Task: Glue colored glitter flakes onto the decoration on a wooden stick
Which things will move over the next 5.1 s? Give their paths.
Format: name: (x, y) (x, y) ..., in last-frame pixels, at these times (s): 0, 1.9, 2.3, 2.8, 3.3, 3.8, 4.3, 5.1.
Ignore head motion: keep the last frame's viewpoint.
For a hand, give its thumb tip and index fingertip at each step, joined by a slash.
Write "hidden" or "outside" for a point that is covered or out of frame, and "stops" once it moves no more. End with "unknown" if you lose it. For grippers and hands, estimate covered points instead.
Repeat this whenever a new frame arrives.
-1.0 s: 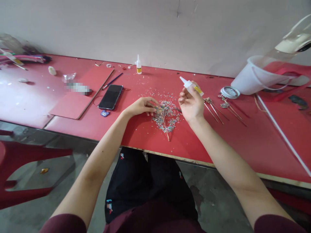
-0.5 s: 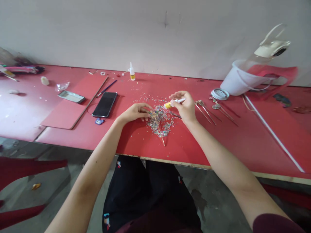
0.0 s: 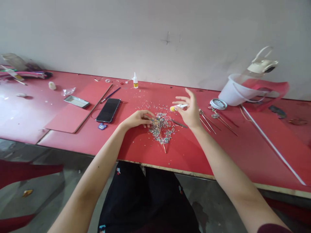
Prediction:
white glue bottle with yellow label: (178, 107) (182, 121) stops
metal tweezers: (178, 124) (178, 124) (178, 124) (175, 122) (171, 121) hidden hidden hidden
right hand: (176, 106)/(186, 88) (206, 93)/(190, 93) (174, 122)/(173, 124) (174, 123)/(175, 124) (172, 122)/(172, 121) (158, 144)/(155, 144) stops

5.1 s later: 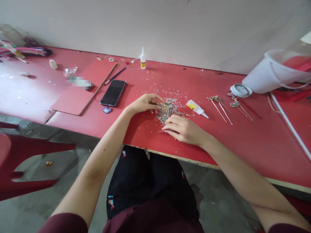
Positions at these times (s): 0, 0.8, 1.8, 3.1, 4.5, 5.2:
right hand: (167, 131)/(163, 131) (173, 116)/(170, 117) (172, 111)/(171, 112) (173, 111)/(171, 112) (173, 111)/(171, 113) (171, 116)/(168, 117)

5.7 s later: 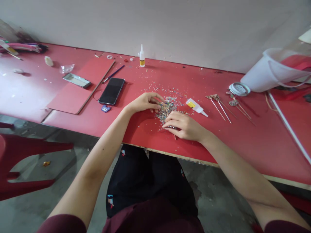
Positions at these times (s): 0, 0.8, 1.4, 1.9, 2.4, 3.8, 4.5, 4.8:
metal tweezers: (172, 127) (175, 118) (177, 110) stops
right hand: (167, 129)/(164, 129) (170, 118)/(168, 119) (174, 110)/(171, 111) stops

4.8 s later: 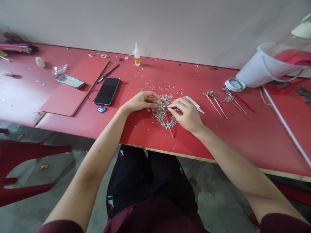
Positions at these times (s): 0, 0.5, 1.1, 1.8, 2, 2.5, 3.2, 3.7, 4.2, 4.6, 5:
white glue bottle with yellow label: (194, 104) (194, 104) (194, 104) (194, 104) (194, 104) (194, 102) (203, 98) (190, 97) (189, 97) (187, 97) (187, 97)
metal tweezers: (173, 108) (176, 105) (163, 133) stops
right hand: (170, 108)/(168, 110) (172, 107)/(169, 106) (163, 123)/(158, 123) (195, 89)/(188, 91) (196, 90)/(194, 76) (191, 92)/(188, 96) (201, 83)/(195, 92) (189, 90)/(185, 95) (184, 96)/(181, 96) (182, 95)/(179, 95) (182, 95)/(177, 96)

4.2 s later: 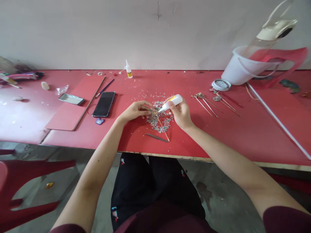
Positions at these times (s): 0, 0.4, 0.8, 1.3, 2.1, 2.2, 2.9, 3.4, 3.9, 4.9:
right hand: (169, 102)/(168, 102) (167, 102)/(167, 102) (167, 102)/(165, 102) (167, 102)/(166, 103) (167, 101)/(169, 101) (167, 101)/(169, 101) (166, 103)/(169, 101) (165, 106)/(167, 102) stops

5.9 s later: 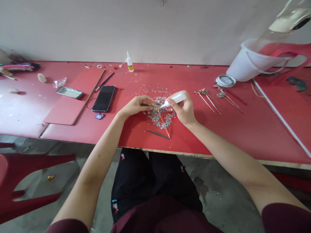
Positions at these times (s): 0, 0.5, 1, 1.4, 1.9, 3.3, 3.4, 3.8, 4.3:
white glue bottle with yellow label: (174, 100) (174, 100) (174, 100) (173, 101) (178, 99) (176, 99) (181, 93) stops
metal tweezers: (158, 134) (158, 134) (158, 134) (158, 134) (158, 134) (158, 134) (158, 134) (159, 129) (162, 121)
right hand: (168, 100)/(172, 97) (169, 100)/(171, 95) (168, 101)/(171, 97) (168, 101)/(170, 95) (170, 99)/(173, 93) (178, 94)/(172, 93) (171, 104)/(161, 98) (153, 139)/(150, 132) (161, 123)/(155, 121)

